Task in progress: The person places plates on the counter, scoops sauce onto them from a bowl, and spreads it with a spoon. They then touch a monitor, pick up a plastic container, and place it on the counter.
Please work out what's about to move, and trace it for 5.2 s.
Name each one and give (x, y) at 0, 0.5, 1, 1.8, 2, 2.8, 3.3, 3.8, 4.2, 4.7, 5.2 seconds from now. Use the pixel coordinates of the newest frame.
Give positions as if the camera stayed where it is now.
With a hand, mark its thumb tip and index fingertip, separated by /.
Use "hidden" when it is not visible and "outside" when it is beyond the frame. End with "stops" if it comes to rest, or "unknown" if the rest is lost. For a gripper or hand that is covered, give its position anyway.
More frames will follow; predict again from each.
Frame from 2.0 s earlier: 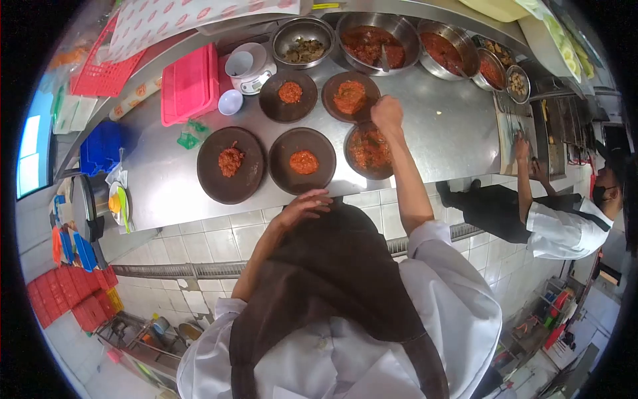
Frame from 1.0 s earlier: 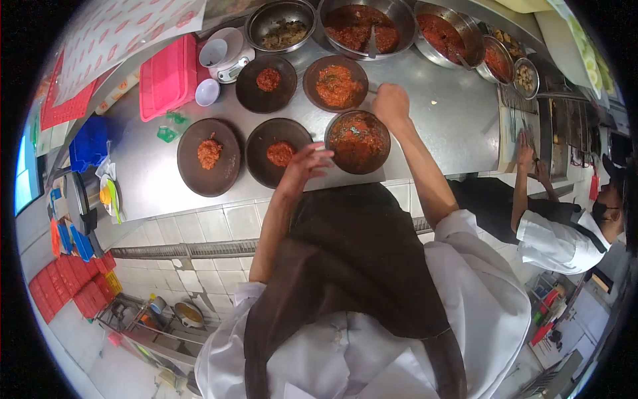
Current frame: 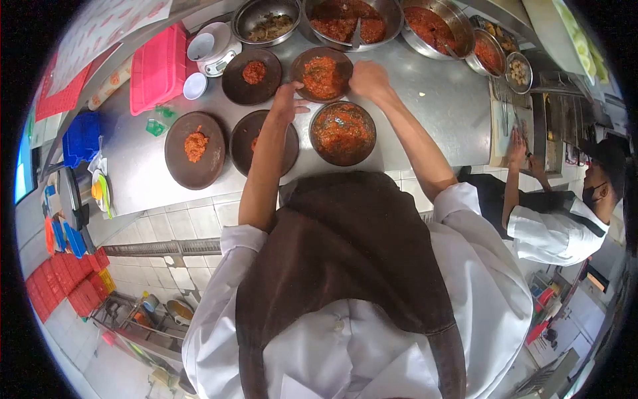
metal spoon: (341, 77) (346, 71) (349, 71) (339, 67) (333, 65) (334, 72) (335, 77) hidden hidden hidden hidden
left hand: (296, 82)/(302, 82) (298, 79)/(289, 73) (298, 76)/(288, 66) (296, 74)/(288, 66) (292, 78)/(286, 66) (292, 73)/(293, 74) (291, 74)/(293, 66) (294, 83)/(298, 80) (292, 77)/(294, 72) (291, 79)/(287, 67) (259, 105)/(262, 90)
right hand: (359, 73)/(363, 73) (360, 71)/(364, 72) (365, 73)/(361, 66) (355, 70)/(348, 63) (348, 72)/(340, 66) (337, 76)/(339, 78) (342, 82)/(345, 81) (331, 80)/(331, 76) (349, 78)/(350, 80) (350, 82)/(350, 85) (353, 84)/(351, 86)

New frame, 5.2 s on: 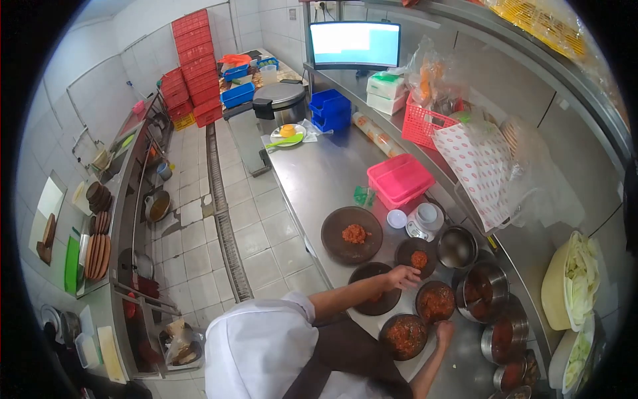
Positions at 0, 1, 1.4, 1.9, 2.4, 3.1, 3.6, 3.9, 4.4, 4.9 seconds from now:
reddish-brown clay plate with sauce: (436, 301) (436, 301) (436, 301) (436, 301) (435, 301) (424, 292) (392, 280) (395, 280) (408, 284) (404, 294)
metal spoon: hidden hidden (442, 322) (445, 318) (447, 315) (444, 306) (420, 298) (429, 291) (441, 298) (436, 305)
left hand: (413, 276)/(418, 272) (343, 240)/(349, 238) (331, 261)/(332, 254) (384, 275)/(387, 273) (429, 295)/(425, 291) (417, 269)/(416, 275) (379, 254)/(395, 265) (385, 252)/(398, 264) (401, 253)/(413, 272) (400, 263)/(412, 277)
right hand: (440, 324)/(437, 324) (447, 322)/(444, 326) (445, 329)/(445, 328) (453, 321)/(456, 316) (451, 320)/(452, 314) (445, 314)/(446, 308) (423, 303)/(423, 299) (436, 305)/(436, 298) (440, 320)/(444, 312) (435, 327)/(439, 313)

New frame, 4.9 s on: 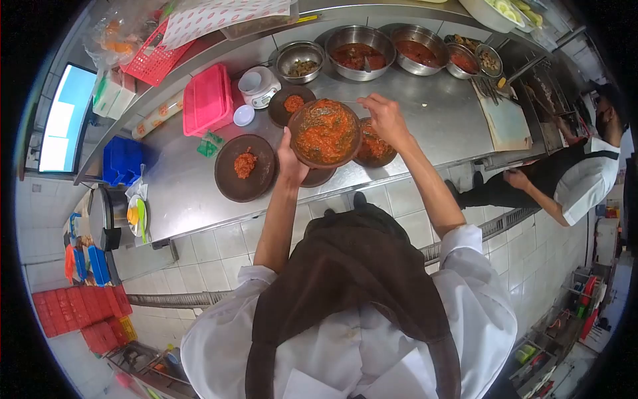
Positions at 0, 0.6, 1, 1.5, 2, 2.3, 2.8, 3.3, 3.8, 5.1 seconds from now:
reddish-brown clay plate with sauce: (324, 133) (366, 87) (401, 59) (379, 68) (346, 90) (334, 96) (324, 89) (320, 84) (319, 86) (323, 93)
metal spoon: (351, 102) (398, 65) (418, 40) (410, 54) (373, 72) (369, 79) (338, 60) (330, 78) (335, 84) (331, 73)
left hand: (286, 128)/(308, 118) (330, 74)/(346, 71) (371, 47)/(378, 49) (348, 65)/(352, 67) (318, 94)/(320, 89) (305, 104)/(311, 96) (289, 97)/(300, 88) (284, 91)/(298, 78) (280, 93)/(295, 79) (283, 101)/(298, 88)
right hand: (377, 111)/(363, 102) (423, 71)/(407, 65) (441, 51)/(429, 42) (425, 62)/(414, 58) (390, 76)/(380, 74) (384, 77)/(374, 76) (357, 55)/(346, 56) (360, 62)/(341, 65) stops

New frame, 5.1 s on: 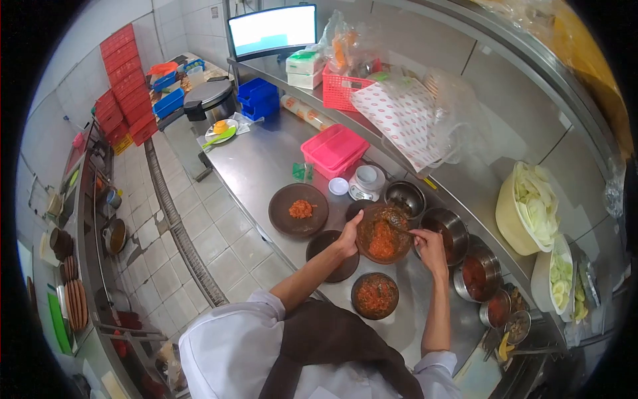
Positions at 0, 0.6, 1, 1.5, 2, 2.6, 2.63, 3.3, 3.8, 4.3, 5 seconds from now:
reddish-brown clay plate with sauce: (384, 233) (394, 241) (400, 241) (410, 232) (426, 249) (411, 241) (408, 240) (393, 222) (411, 222) (417, 228) (400, 242)
metal spoon: (401, 228) (402, 244) (411, 233) (413, 224) (432, 232) (435, 245) (433, 247) (420, 233) (423, 234) (418, 232) (421, 257)
left hand: (361, 211)/(377, 215) (372, 217)/(387, 222) (376, 216)/(390, 221) (381, 206)/(395, 213) (389, 217)/(401, 222) (383, 219)/(394, 222) (381, 218)/(394, 222) (363, 205)/(379, 205) (369, 203)/(383, 204) (376, 204)/(391, 205) (368, 227)/(375, 229)
right hand: (420, 240)/(412, 232) (421, 253)/(411, 243) (428, 246)/(419, 236) (428, 235)/(421, 226) (446, 249)/(440, 237) (449, 256)/(442, 244) (449, 258)/(442, 248) (437, 250)/(431, 242) (442, 251)/(437, 241) (440, 245)/(431, 235) (429, 261)/(427, 257)

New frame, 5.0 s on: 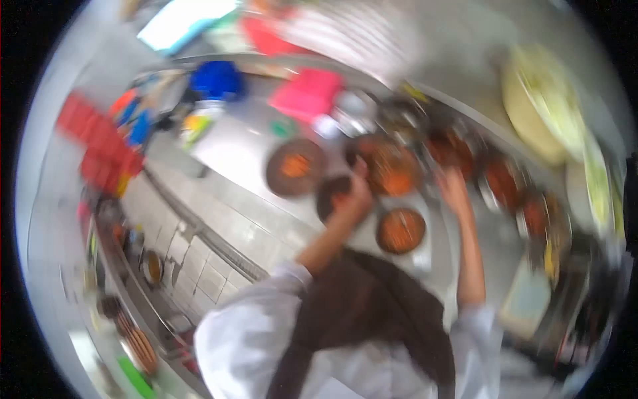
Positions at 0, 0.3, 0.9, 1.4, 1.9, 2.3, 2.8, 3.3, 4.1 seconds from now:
reddish-brown clay plate with sauce: (391, 170) (380, 185) (390, 182) (393, 182) (419, 187) stops
dark brown clay plate with sauce: (401, 230) (401, 230) (401, 230) (401, 230) (401, 230) (399, 229) (391, 224) (385, 190) (386, 159)
metal spoon: (430, 175) (416, 185) (424, 194) (428, 192) (433, 191) (432, 215) (422, 216) (411, 164) (426, 167)
left hand: (359, 159)/(370, 157) (365, 169)/(375, 170) (377, 170)/(381, 171) (396, 177)/(369, 169) (395, 187)/(392, 177) (384, 229)/(378, 223) (369, 213)/(377, 211) (355, 159)/(366, 164) (352, 140)/(370, 142)
right hand: (440, 177)/(437, 172) (435, 190)/(428, 183) (438, 199)/(430, 193) (438, 197)/(436, 193) (443, 200)/(440, 192) (440, 226)/(436, 225) (426, 227)/(426, 221) (436, 174)/(422, 163) (453, 176)/(439, 163)

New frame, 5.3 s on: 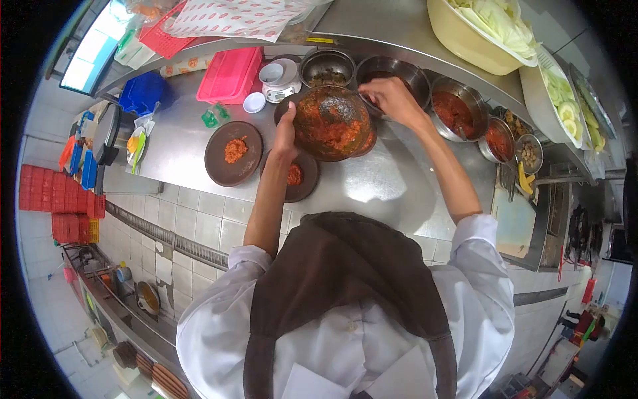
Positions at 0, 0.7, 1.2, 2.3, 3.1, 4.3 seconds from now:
dark brown clay plate with sauce: (330, 123) (329, 116) (323, 114) (333, 120) (338, 113) (341, 118)
metal spoon: (350, 92) (342, 107) (340, 115) (357, 102) (382, 98) (358, 94)
right hand: (380, 98)/(361, 91) (364, 101)/(347, 99) (369, 100)/(351, 99) (391, 107)/(377, 100) (417, 119)/(403, 104) (391, 106)/(375, 94)

